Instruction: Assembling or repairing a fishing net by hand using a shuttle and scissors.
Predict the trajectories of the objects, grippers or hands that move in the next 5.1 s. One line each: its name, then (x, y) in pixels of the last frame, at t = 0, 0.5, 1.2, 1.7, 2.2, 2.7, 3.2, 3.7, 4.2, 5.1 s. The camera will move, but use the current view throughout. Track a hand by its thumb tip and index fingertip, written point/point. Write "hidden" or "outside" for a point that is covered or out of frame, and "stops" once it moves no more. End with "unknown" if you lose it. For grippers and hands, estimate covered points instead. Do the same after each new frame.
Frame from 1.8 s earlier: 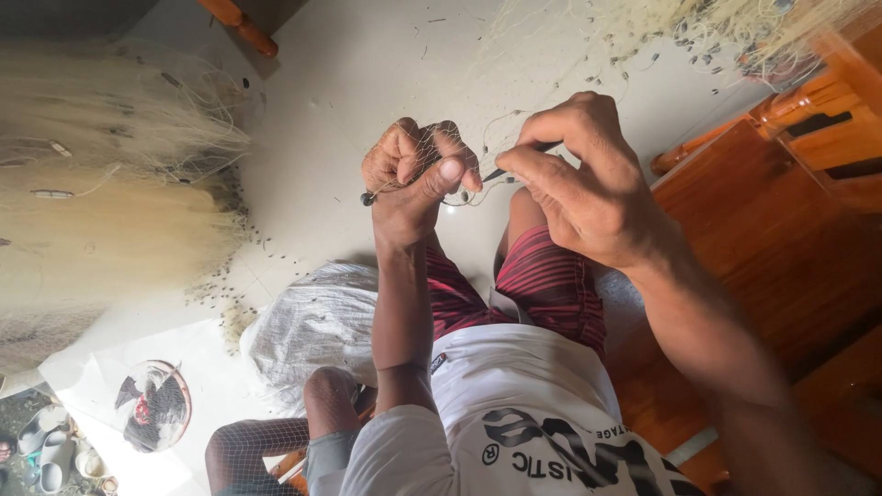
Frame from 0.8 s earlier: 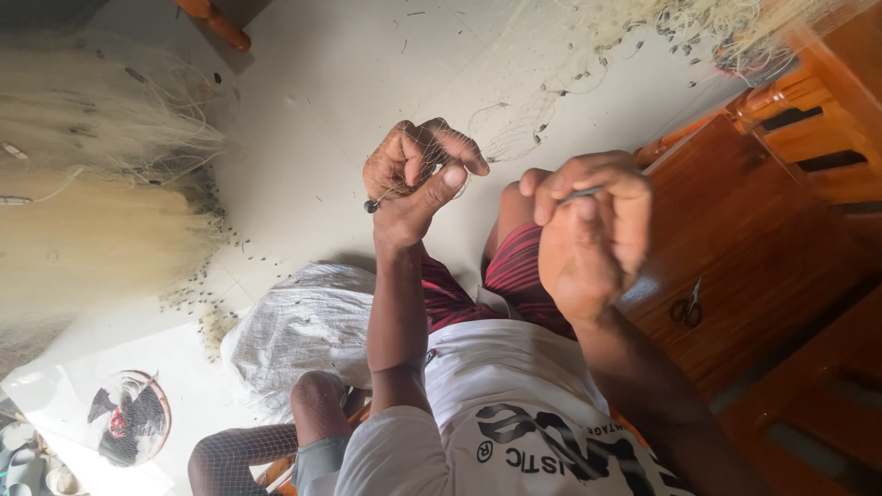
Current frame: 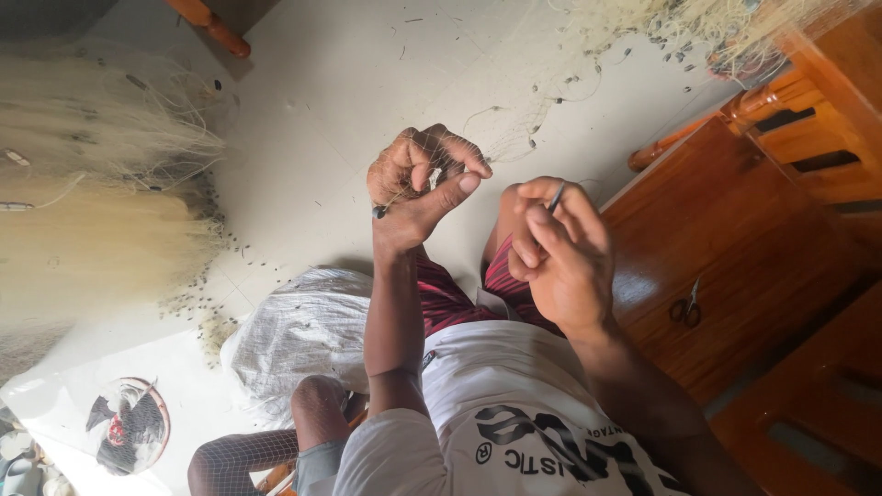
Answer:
dark netting shuttle: (555, 198) (524, 247) (520, 185) (510, 177) (503, 178) (443, 193) (411, 170) (537, 155) (515, 180) (622, 146)
nylon fishing net with sinkers: (433, 154) (435, 168) (421, 161) (419, 166) (435, 165) (409, 195) (418, 179) (428, 160) (433, 165) (433, 152)
left hand: (481, 178)/(423, 193) (478, 187)/(427, 205) (452, 164)/(415, 196) (463, 168)/(425, 196) (487, 175)/(442, 194) (470, 176)/(445, 164) (475, 163)/(438, 148) (468, 163)/(427, 149) (490, 166)/(447, 148) (482, 161)/(493, 139)
right hand: (536, 210)/(528, 187) (489, 232)/(485, 232) (537, 190)/(509, 171) (528, 178)/(513, 172) (502, 190)/(493, 150) (427, 215)/(411, 196) (357, 204)/(370, 205) (541, 138)/(524, 158) (524, 173)/(514, 176) (618, 165)/(623, 137)

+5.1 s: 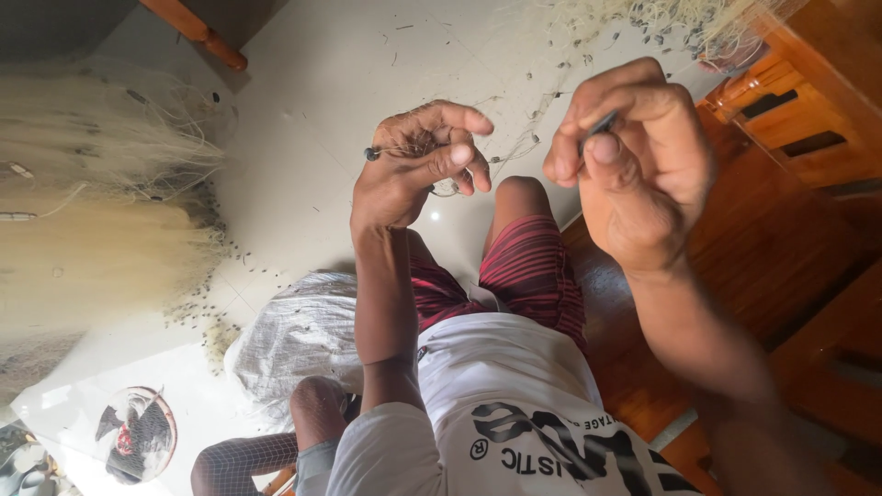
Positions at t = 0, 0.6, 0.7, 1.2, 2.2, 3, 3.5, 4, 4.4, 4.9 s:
dark netting shuttle: (601, 127) (589, 141) (573, 144) (582, 133) (584, 69) (568, 183) (573, 202) (576, 209) (589, 193) (610, 162)
nylon fishing net with sinkers: (419, 143) (428, 148) (430, 152) (436, 153) (440, 155) (457, 159) (467, 165) (474, 173) (465, 172) (433, 151)
left hand: (468, 151)/(479, 128) (474, 142)/(474, 142) (479, 147)/(480, 147) (485, 149)/(485, 149) (490, 155)/(491, 150) (497, 169)/(495, 160) (518, 194)/(504, 163) (517, 192)/(503, 170) (512, 187)/(505, 155) (482, 160)/(466, 87)
right hand: (598, 146)/(602, 118) (580, 164)/(574, 146) (545, 169)/(543, 149) (601, 139)/(553, 120) (615, 71)/(579, 58) (528, 202)/(536, 176) (523, 205)/(550, 171) (523, 207)/(552, 179) (527, 197)/(554, 170) (567, 188)/(576, 144)

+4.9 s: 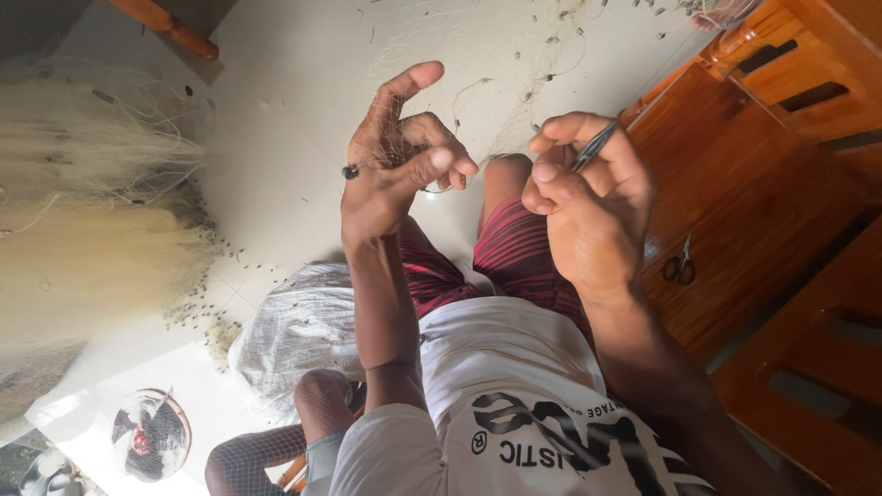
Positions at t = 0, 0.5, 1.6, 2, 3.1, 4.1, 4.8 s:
dark netting shuttle: (593, 147) (577, 119) (568, 148) (570, 144) (555, 140) hidden (414, 253)
nylon fishing net with sinkers: (402, 146) (416, 130) (445, 144) (444, 144) (426, 150) (445, 130) (438, 132)
left hand: (456, 152)/(433, 71) (468, 144)/(453, 82) (488, 152)/(478, 139) (496, 150)/(486, 146) (475, 153)/(470, 150) (439, 139)/(431, 145) (487, 175)/(438, 166)
right hand: (548, 178)/(555, 129) (539, 145)/(535, 125) (521, 162)/(529, 155) (527, 160)/(527, 157) (524, 166)/(520, 162) (454, 294)/(431, 280) (450, 277)/(413, 267)

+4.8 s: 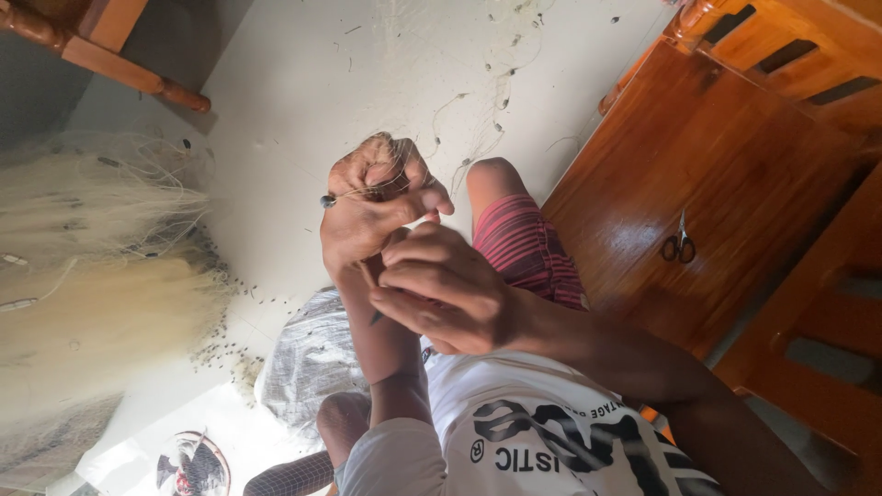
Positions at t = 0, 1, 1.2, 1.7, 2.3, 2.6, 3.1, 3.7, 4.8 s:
dark netting shuttle: (369, 282) (449, 184) (441, 194) (471, 231) (444, 173) (441, 174) (434, 189) (423, 207) (413, 250)
nylon fishing net with sinkers: (389, 163) (357, 188) (362, 190) (351, 189) (349, 195) (351, 193) (352, 192) (355, 194) (349, 184)
left hand: (442, 196)/(394, 193) (406, 192)/(356, 223) (414, 197)/(359, 226) (401, 199)/(344, 216) (399, 216)/(336, 220) (405, 212)/(337, 218) (404, 213)/(337, 217) (413, 217)/(347, 216) (401, 200)/(354, 213)
right hand: (406, 301)/(372, 296) (465, 176)/(443, 178) (460, 191)/(441, 187) (465, 233)/(465, 253) (442, 169)/(428, 174) (444, 168)/(425, 173) (440, 181)/(432, 183) (437, 195)/(420, 186) (402, 292)/(388, 311)

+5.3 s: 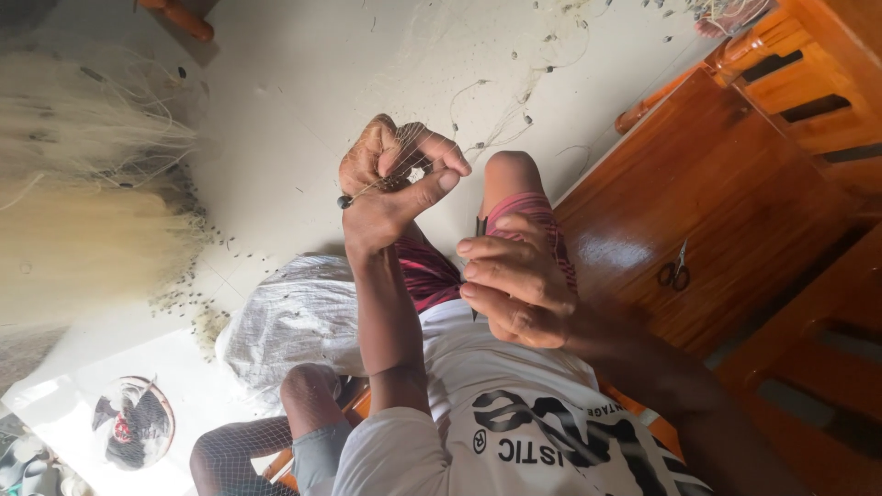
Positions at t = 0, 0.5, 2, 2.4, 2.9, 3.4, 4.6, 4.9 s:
dark netting shuttle: (477, 262) (478, 285) hidden hidden hidden (520, 106) hidden hidden
left hand: (467, 177)/(422, 179) (468, 183)/(401, 194) (403, 167)/(389, 184) (418, 160)/(392, 186) (386, 149)/(382, 165) (400, 158)/(378, 178) (465, 196)/(400, 178) (472, 164)/(403, 181)
right hand: (472, 290)/(456, 299) (491, 320)/(474, 325) (586, 251)/(575, 259) (635, 197)/(619, 222) (607, 149)/(599, 141) (523, 87)/(514, 113) (411, 326)/(401, 331) (424, 349)/(415, 356)

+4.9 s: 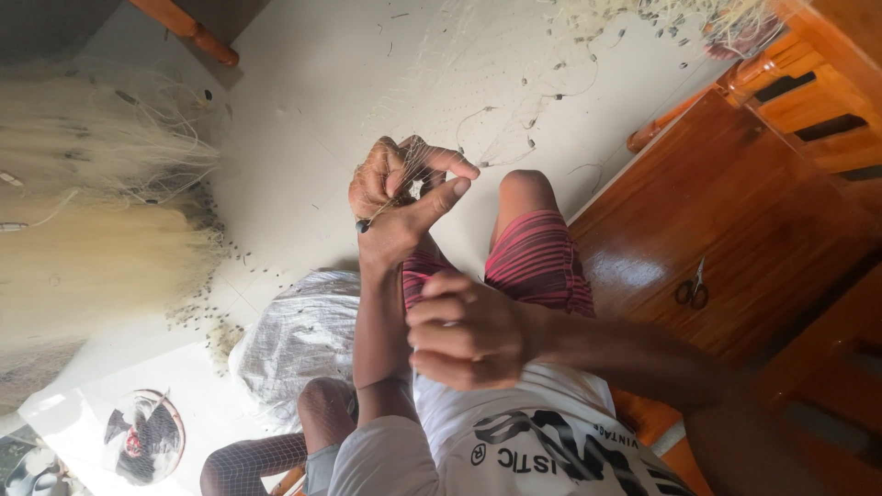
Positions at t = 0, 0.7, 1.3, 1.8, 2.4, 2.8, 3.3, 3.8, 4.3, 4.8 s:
dark netting shuttle: hidden (518, 202) (694, 215) (591, 229) (586, 252) (582, 267) (578, 287) (542, 227) (506, 167) (469, 189)
nylon fishing net with sinkers: (408, 165) (412, 173) (397, 163) (400, 167) (408, 181) (411, 187) (398, 180) (409, 167) (390, 164) (400, 169)
left hand: (476, 182)/(411, 196) (478, 185)/(414, 206) (433, 180)/(382, 196) (451, 185)/(396, 207) (453, 210)/(392, 219) (457, 214)/(393, 225) (457, 213)/(397, 221) (454, 206)/(390, 201) (434, 191)/(368, 192) (459, 191)/(395, 197)
right hand: (426, 357)/(417, 363) (519, 204)/(533, 160) (678, 215)/(677, 195) (560, 239)/(545, 233) (510, 299)/(491, 301) (489, 291)/(468, 299) (538, 302)/(516, 302) (443, 254)/(421, 226) (514, 174)/(479, 155) (492, 189)/(487, 182)

